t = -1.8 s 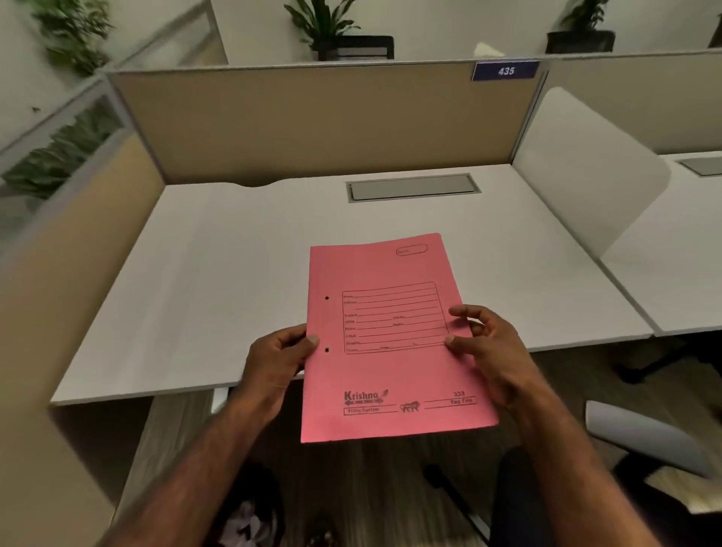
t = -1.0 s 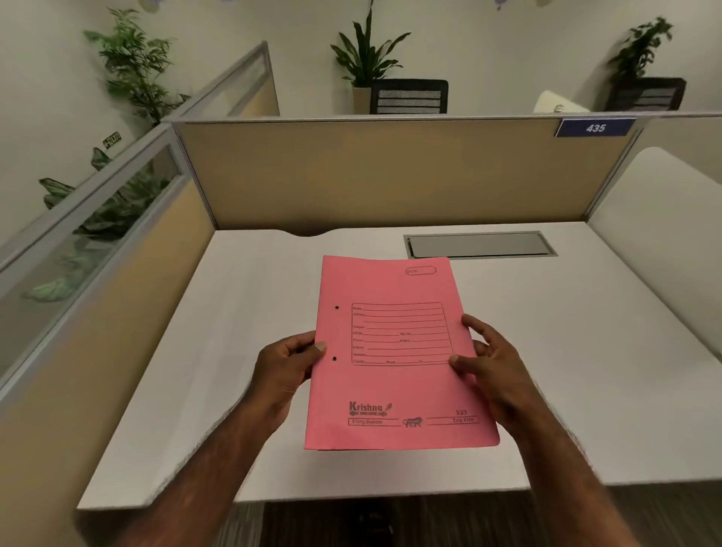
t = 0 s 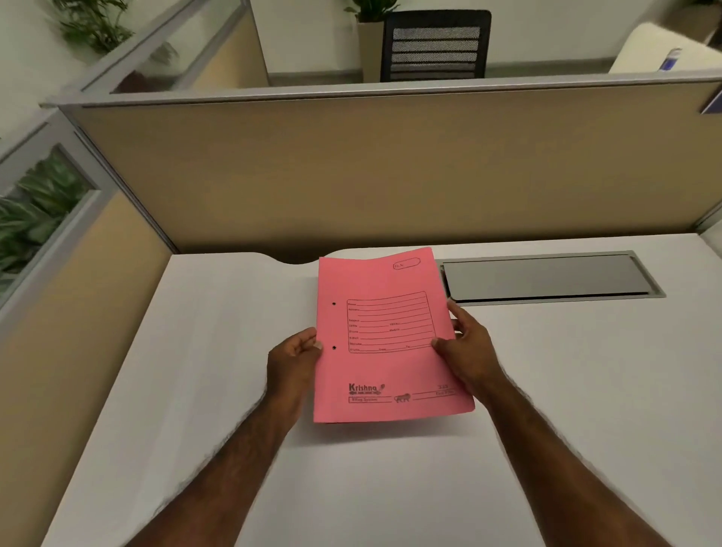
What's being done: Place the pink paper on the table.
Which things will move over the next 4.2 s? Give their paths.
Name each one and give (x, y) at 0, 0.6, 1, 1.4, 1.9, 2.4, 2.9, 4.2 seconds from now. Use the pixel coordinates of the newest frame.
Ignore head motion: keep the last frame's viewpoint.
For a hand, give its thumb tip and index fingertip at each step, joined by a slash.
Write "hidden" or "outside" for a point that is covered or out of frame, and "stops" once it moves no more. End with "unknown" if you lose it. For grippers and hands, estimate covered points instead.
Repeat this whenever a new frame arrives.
pink paper folder: (387, 335) (378, 314) stops
left hand: (317, 348)/(315, 331) (321, 309)/(311, 305) (317, 310)/(320, 317) (315, 310)/(306, 305) (320, 357)/(314, 344) (306, 538)/(294, 498) outside unknown
right hand: (435, 336)/(439, 300) (415, 310)/(421, 286) (414, 311)/(429, 291) (412, 309)/(430, 292) (419, 343)/(439, 318) (463, 500)/(494, 451) outside unknown

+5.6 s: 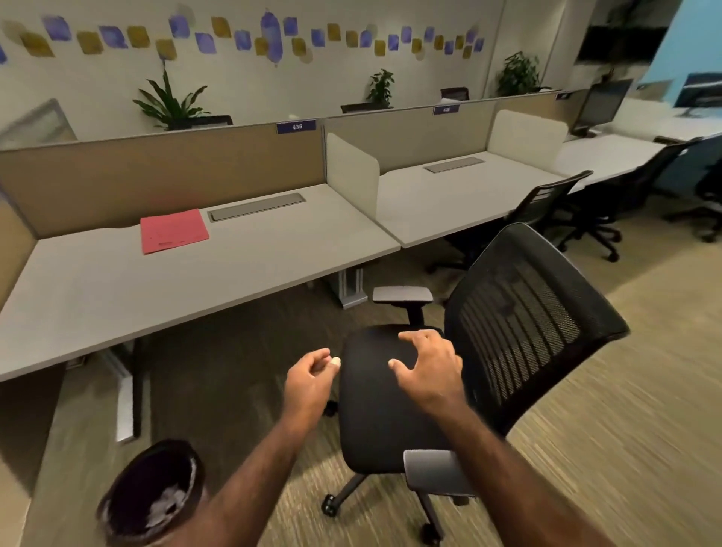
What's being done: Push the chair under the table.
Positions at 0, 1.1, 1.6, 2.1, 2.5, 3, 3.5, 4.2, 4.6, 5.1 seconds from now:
black mesh office chair: (451, 378) (495, 359) (480, 363) (473, 361) (454, 363) (424, 367) (398, 384) (385, 423) (382, 425) (377, 409)
left hand: (336, 362)/(329, 350) (438, 412)/(422, 412) (428, 446)/(415, 459) (409, 472)/(407, 451) (382, 459)/(373, 445) (381, 422)/(354, 426) (397, 373)/(395, 403) (377, 364)/(370, 385) (376, 376)/(358, 398) (361, 363)/(349, 390)
right hand: (390, 360)/(401, 332) (562, 314)/(573, 283) (562, 321)/(569, 280) (543, 314)/(555, 281) (516, 317)/(529, 285) (468, 317)/(501, 299) (435, 328)/(457, 333) (395, 378)/(411, 382) (409, 359)/(413, 352) (405, 334)/(405, 344)

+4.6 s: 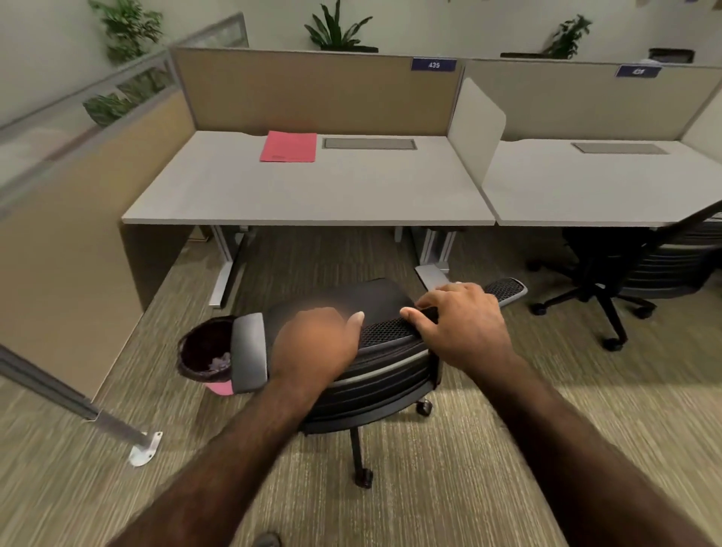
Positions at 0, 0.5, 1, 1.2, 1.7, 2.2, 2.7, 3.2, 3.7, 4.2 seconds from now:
black mesh office chair: (361, 363) (363, 348) (346, 316) (333, 299) (312, 259) (301, 234) (301, 224) (302, 218) (308, 202) (308, 202)
left hand: (361, 309)/(342, 325) (352, 292)/(335, 314) (323, 259)/(308, 281) (309, 243)/(296, 263) (286, 201)/(269, 224) (275, 178)/(254, 194) (275, 163)/(270, 183) (274, 159)/(276, 162) (270, 155)/(274, 155) (271, 145)/(268, 152)
right hand: (401, 308)/(418, 308) (411, 283)/(417, 299) (380, 255)/(390, 274) (362, 240)/(373, 257) (337, 203)/(350, 220) (325, 180)/(338, 197) (320, 168)/(337, 175) (320, 164)/(338, 158) (322, 156)/(339, 151) (320, 149)/(336, 148)

